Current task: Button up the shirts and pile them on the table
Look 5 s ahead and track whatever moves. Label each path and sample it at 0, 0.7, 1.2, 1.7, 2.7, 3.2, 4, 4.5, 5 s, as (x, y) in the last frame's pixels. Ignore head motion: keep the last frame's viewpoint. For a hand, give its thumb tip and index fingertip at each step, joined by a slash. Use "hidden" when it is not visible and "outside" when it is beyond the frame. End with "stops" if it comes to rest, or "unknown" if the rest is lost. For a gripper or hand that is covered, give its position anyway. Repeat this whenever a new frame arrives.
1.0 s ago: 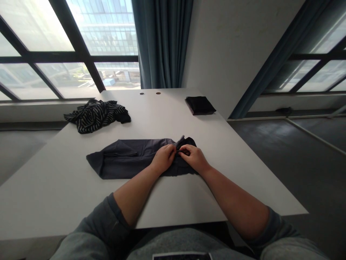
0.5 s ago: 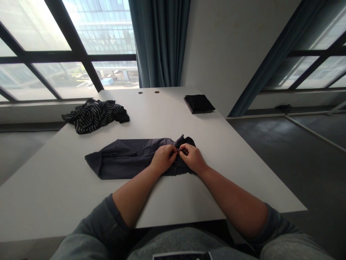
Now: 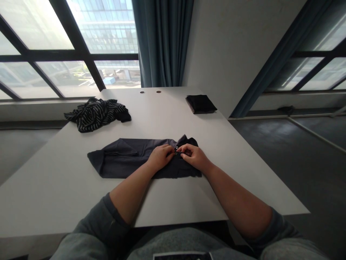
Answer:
slate gray shirt: (144, 157) (145, 158) (145, 158) (145, 159) (148, 161) (149, 165) stops
left hand: (173, 154)/(173, 156) (173, 156)/(173, 156) (173, 155)/(174, 155) (175, 154)/(175, 154) (167, 163)/(169, 163) (164, 166)/(165, 165) (171, 162)/(173, 164) (159, 167)/(162, 167) (161, 178)/(167, 158)
right hand: (181, 155)/(183, 154) (178, 155)/(178, 155) (178, 156)/(176, 153) (179, 156)/(178, 156) (181, 157)/(177, 158) (179, 157)/(174, 160) (180, 157)/(175, 153) (182, 172)/(177, 167) unknown

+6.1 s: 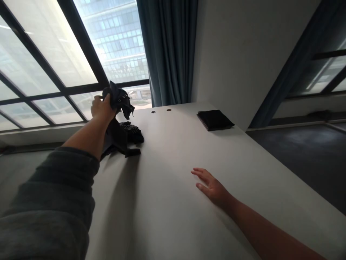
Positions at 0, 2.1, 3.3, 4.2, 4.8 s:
slate gray shirt: (116, 119) (116, 140) stops
black shirt: (215, 119) (173, 174) (171, 191) stops
left hand: (119, 108)/(110, 98) (147, 154)/(147, 148) (159, 153)/(160, 149) (164, 153)/(166, 154) (164, 154)/(165, 155)

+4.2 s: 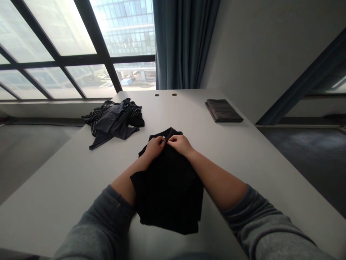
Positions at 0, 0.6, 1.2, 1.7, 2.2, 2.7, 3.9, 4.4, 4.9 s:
left hand: (165, 141)/(166, 142) (164, 142)/(166, 143) (165, 142)/(165, 143) (165, 140)/(161, 143) (163, 141)/(165, 141) (171, 145)/(165, 147) (170, 147)/(169, 146) (168, 146)/(168, 143) (178, 150)/(177, 149)
right hand: (169, 142)/(168, 143) (169, 142)/(169, 142) (168, 141)/(168, 143) (166, 143)/(165, 143) (174, 136)/(174, 136) (173, 139)/(176, 136) (174, 146)/(174, 148) (177, 141)/(176, 143) (178, 136)/(179, 138)

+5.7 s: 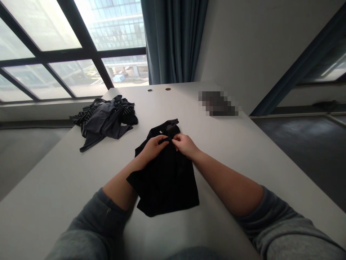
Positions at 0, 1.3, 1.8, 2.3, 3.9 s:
black shirt: (165, 171) (162, 167) hidden hidden (93, 131)
brownish gray shirt: (218, 104) (218, 104) (218, 104) (218, 104) (192, 157)
left hand: (169, 142)/(171, 141) (158, 137)/(158, 128) unknown
right hand: (171, 140)/(172, 142) (169, 144)/(165, 135) (177, 136)/(173, 134) (177, 136)/(174, 134) (245, 187)/(242, 170)

